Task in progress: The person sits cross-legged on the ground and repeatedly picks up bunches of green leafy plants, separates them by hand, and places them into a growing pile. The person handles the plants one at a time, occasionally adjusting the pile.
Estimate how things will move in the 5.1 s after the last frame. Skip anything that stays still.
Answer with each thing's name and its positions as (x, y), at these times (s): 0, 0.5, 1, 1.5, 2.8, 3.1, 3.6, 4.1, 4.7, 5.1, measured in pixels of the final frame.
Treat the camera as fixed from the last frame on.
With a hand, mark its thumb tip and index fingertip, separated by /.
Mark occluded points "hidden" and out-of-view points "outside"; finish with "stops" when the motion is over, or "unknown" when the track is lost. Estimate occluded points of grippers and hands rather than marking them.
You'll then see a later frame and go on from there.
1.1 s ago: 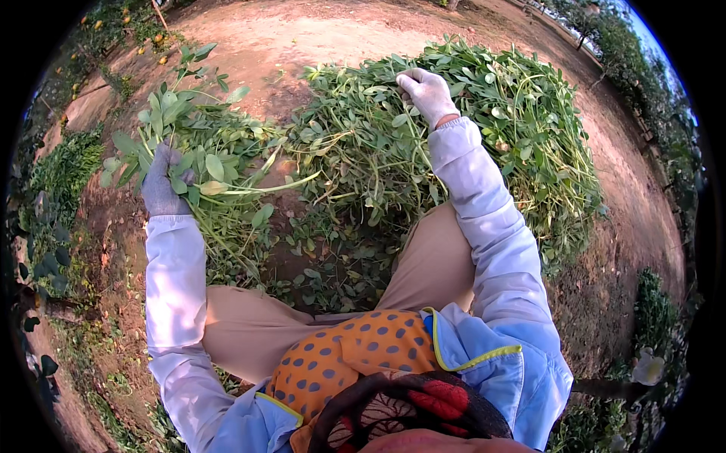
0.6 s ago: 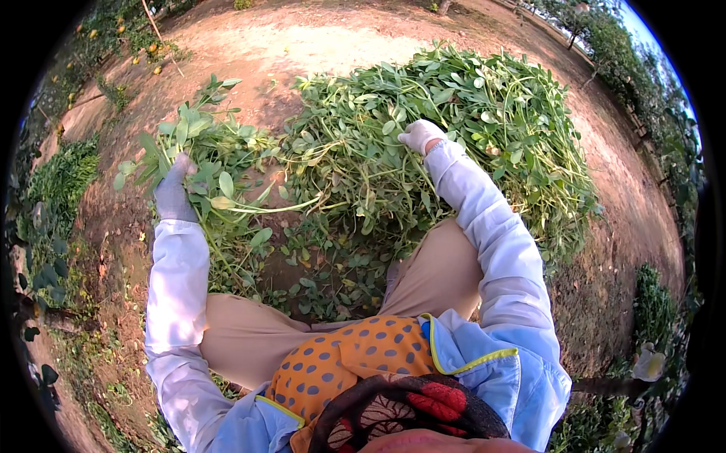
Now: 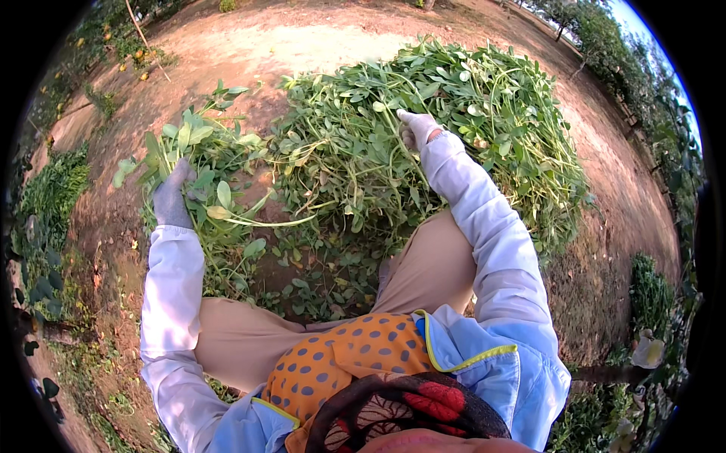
green stem with broad leaves: (396, 134) (384, 123) (264, 114) (222, 175) hidden hidden hidden hidden hidden hidden
long curved leafy stem: hidden hidden hidden hidden hidden hidden hidden hidden (490, 105) (480, 90)
left hand: (184, 162)/(185, 167) (185, 160)/(186, 165) (209, 156)/(219, 163) (208, 159)/(210, 163) (179, 204)/(177, 191) (184, 210)/(179, 203) (163, 198)/(162, 188) (157, 166)/(163, 142) (242, 238)/(245, 217) (246, 235)/(248, 215)
right hand: (395, 112)/(399, 123) (367, 114)/(372, 119) (288, 165)/(285, 136) (267, 208)/(258, 176) (315, 162)/(312, 147) (311, 166)/(303, 150) (337, 176)/(329, 161) (364, 140)/(363, 132) (478, 109)/(494, 105) (468, 92)/(472, 93)

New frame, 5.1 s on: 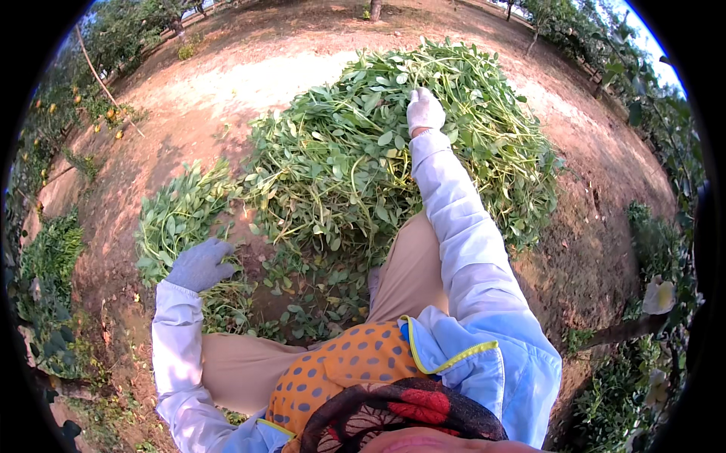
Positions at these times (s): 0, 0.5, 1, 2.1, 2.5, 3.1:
long curved leafy stem: (417, 88) (180, 161) (189, 239) (209, 253) (211, 251) (220, 217)
straight green leafy stem: hidden hidden hidden (471, 90) (389, 88) (236, 218)
left hand: (228, 271)/(226, 253) (208, 205)/(224, 192) (141, 204)/(150, 200) (164, 199)/(174, 198) (173, 200)/(183, 200) (200, 190)/(207, 182)
right hand: (406, 93)/(411, 93) (267, 225)/(258, 216) (311, 155)/(310, 146) (475, 106)/(480, 101) (387, 92)/(391, 88) (246, 231)/(237, 222)

